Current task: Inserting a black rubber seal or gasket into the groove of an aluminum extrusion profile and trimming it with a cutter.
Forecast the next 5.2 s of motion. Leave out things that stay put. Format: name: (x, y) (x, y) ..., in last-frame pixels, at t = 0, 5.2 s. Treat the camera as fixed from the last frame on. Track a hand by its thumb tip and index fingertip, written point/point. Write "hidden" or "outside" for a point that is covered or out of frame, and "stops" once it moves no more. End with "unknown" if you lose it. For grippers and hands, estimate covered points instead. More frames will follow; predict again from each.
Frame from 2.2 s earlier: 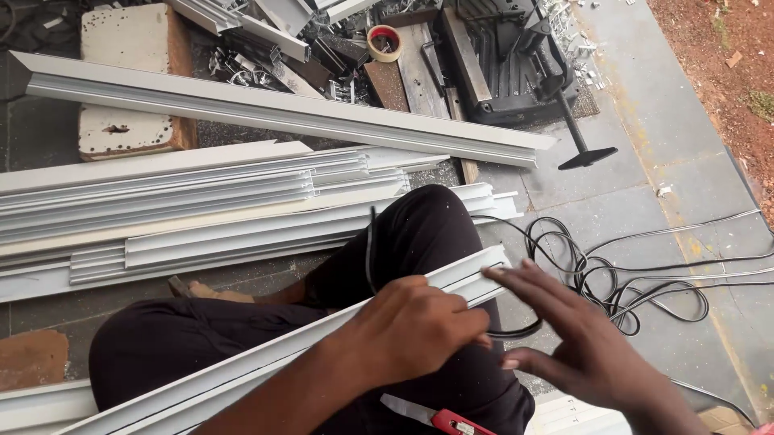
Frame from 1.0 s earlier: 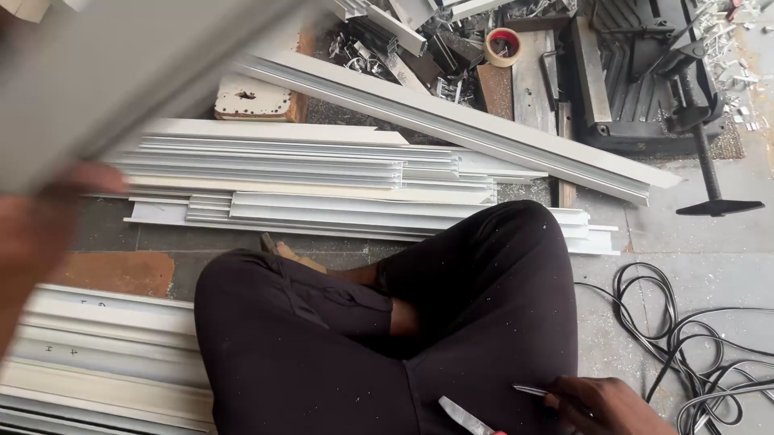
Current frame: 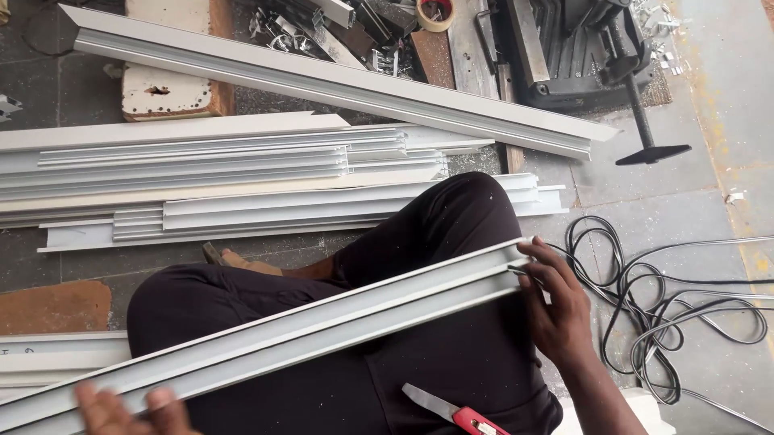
white grooved aluminum profile: (230, 356) (277, 293)

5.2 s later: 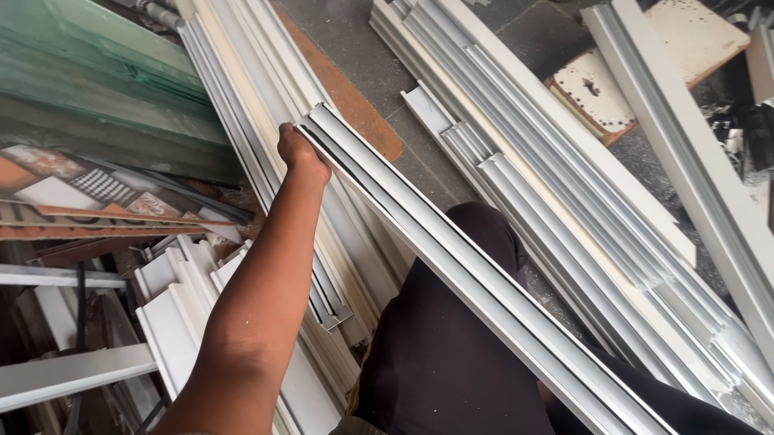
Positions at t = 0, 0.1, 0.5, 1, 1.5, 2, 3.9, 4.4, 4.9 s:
white grooved aluminum profile: (520, 312) (530, 328) (551, 344) (509, 305) (488, 292) (464, 283) (504, 302) (518, 322) (534, 302)
left hand: (289, 126)/(310, 122) (305, 143)/(328, 141) (361, 163)/(387, 153) (359, 163)/(383, 154) (358, 163)/(382, 157) (354, 163)/(387, 156) (297, 137)/(320, 133) (302, 133)/(325, 131) (607, 355)/(621, 315)

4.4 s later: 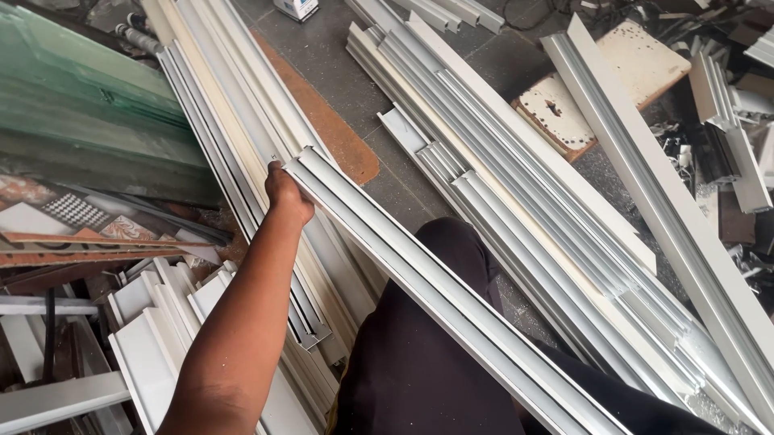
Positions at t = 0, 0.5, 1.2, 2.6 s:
white grooved aluminum profile: (496, 344) (503, 332) (556, 382) (586, 408)
left hand: (276, 162)/(300, 158) (575, 383)/(587, 341) outside outside

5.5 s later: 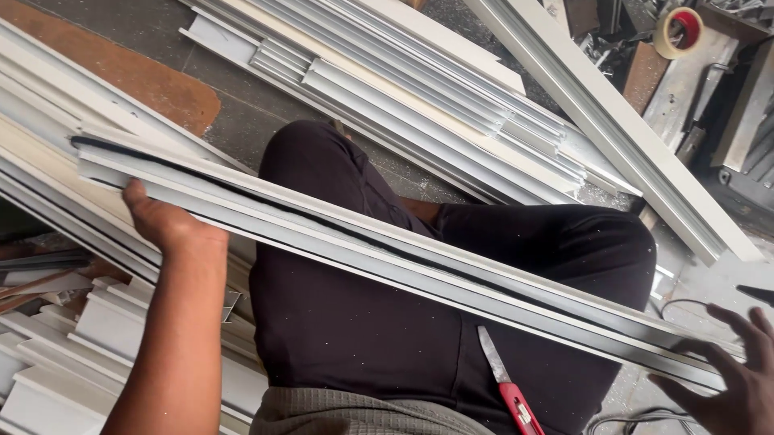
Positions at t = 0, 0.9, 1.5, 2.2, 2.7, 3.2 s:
white grooved aluminum profile: (375, 256) (347, 234) (353, 240) (338, 239) (332, 241) (312, 233)
long black seal strip: (671, 405) (644, 406) (663, 403) (634, 409) (561, 392) (262, 229)
left hand: (128, 183)/(158, 155) (130, 169)/(156, 138) (127, 169)/(142, 142) (129, 167)/(147, 138) (134, 167)/(155, 140) (141, 180)/(171, 155)
right hand: (647, 372)/(673, 348) (648, 352)/(649, 302) (625, 364)/(608, 309) (569, 352)/(561, 283) (463, 306)/(447, 230) (317, 251)/(290, 167)

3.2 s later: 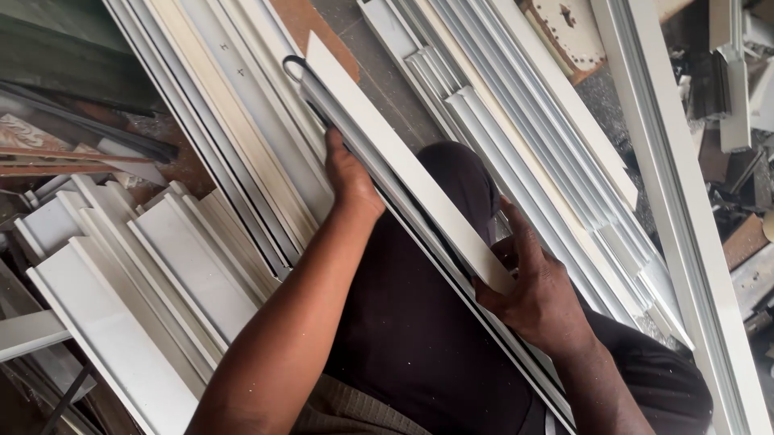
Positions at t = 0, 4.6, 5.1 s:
white grooved aluminum profile: (466, 260) (475, 277) (443, 258)
left hand: (331, 126)/(357, 114) (361, 165)/(347, 139) (286, 94)/(256, 57)

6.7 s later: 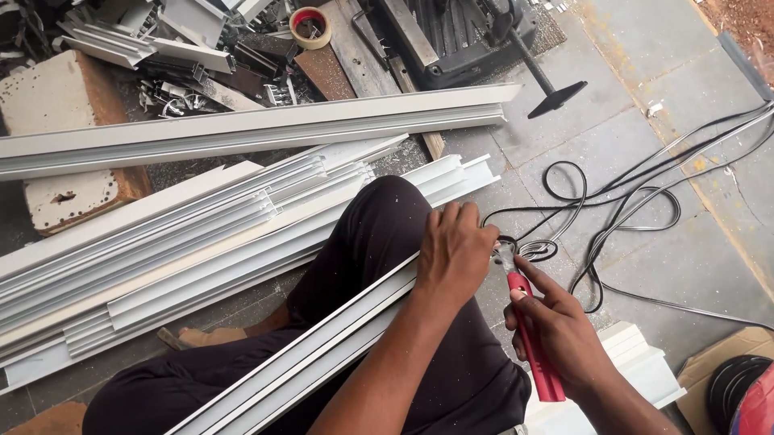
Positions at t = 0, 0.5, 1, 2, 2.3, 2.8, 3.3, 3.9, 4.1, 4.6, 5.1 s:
white grooved aluminum profile: (272, 387) (289, 359) (286, 356) (253, 390) stops
long black seal strip: (593, 211) (610, 196) (607, 195) (607, 201) (602, 202) (593, 202) (584, 201) (590, 229) (589, 230) (592, 227) (585, 222)
red utility knife: (527, 320) (534, 310) (509, 283) (440, 427) stops
left hand: (483, 237)/(485, 238) (494, 223)/(491, 216) (490, 217)/(487, 209) (430, 255)/(432, 250) (400, 336)/(404, 321) outside outside (478, 379)/(491, 279) (470, 406)/(456, 316) (366, 363)/(355, 350) (404, 355)/(425, 309)
right hand: (514, 292)/(512, 260) (511, 281)/(500, 247) (484, 250)/(475, 223) (524, 291)/(530, 271) (507, 229)/(493, 179) (454, 244)/(445, 198) (516, 211)/(505, 200) (506, 412)/(493, 365) (475, 376)/(473, 296) (534, 429)/(546, 421) outside/(459, 423)

